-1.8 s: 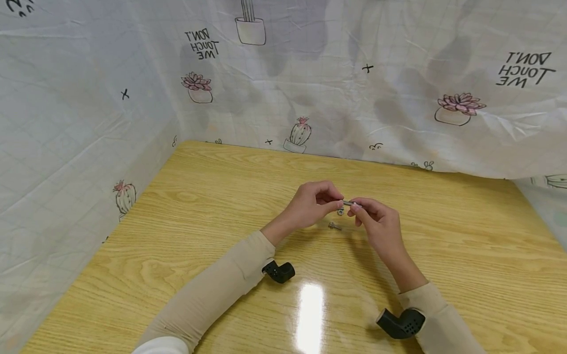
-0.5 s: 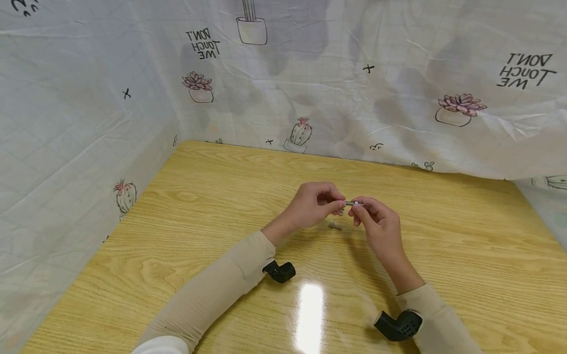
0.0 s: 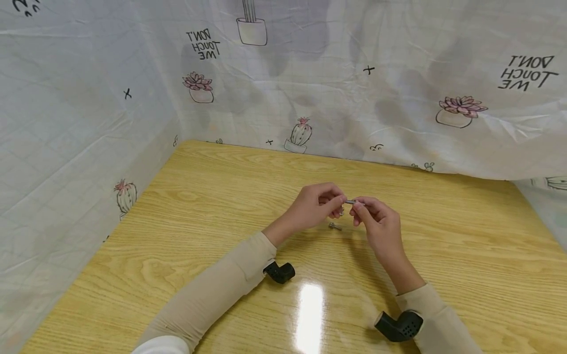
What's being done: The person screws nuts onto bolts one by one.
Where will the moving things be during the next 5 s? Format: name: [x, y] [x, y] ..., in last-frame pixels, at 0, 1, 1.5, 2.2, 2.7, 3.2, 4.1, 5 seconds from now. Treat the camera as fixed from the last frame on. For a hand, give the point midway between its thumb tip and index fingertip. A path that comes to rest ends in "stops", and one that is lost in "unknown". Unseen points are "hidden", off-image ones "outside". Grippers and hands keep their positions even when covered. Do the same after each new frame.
long silver bolt: [352, 202] [355, 197] [357, 197] [355, 200] [355, 204] [355, 203] [346, 190] [342, 194]
silver hex nut: [356, 202] [359, 197] [359, 197] [357, 200] [357, 204] [357, 202] [348, 191] [342, 193]
left hand: [345, 203] [345, 197] [346, 194] [344, 198] [345, 202] [346, 203] [337, 188] [333, 193]
right hand: [353, 205] [355, 200] [356, 199] [353, 202] [353, 206] [353, 204] [345, 192] [340, 195]

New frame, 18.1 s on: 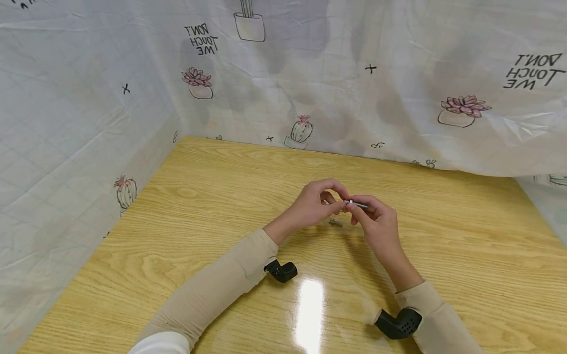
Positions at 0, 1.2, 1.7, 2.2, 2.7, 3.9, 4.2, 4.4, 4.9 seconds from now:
long silver bolt: [356, 204] [355, 205] [352, 209] [351, 208] [353, 206] [352, 210] [353, 210] [347, 204] [345, 199]
silver hex nut: [351, 202] [348, 203] [345, 207] [344, 206] [347, 204] [346, 207] [345, 207] [342, 202] [338, 197]
left hand: [345, 202] [343, 201] [341, 205] [340, 205] [342, 205] [341, 206] [341, 204] [338, 199] [335, 196]

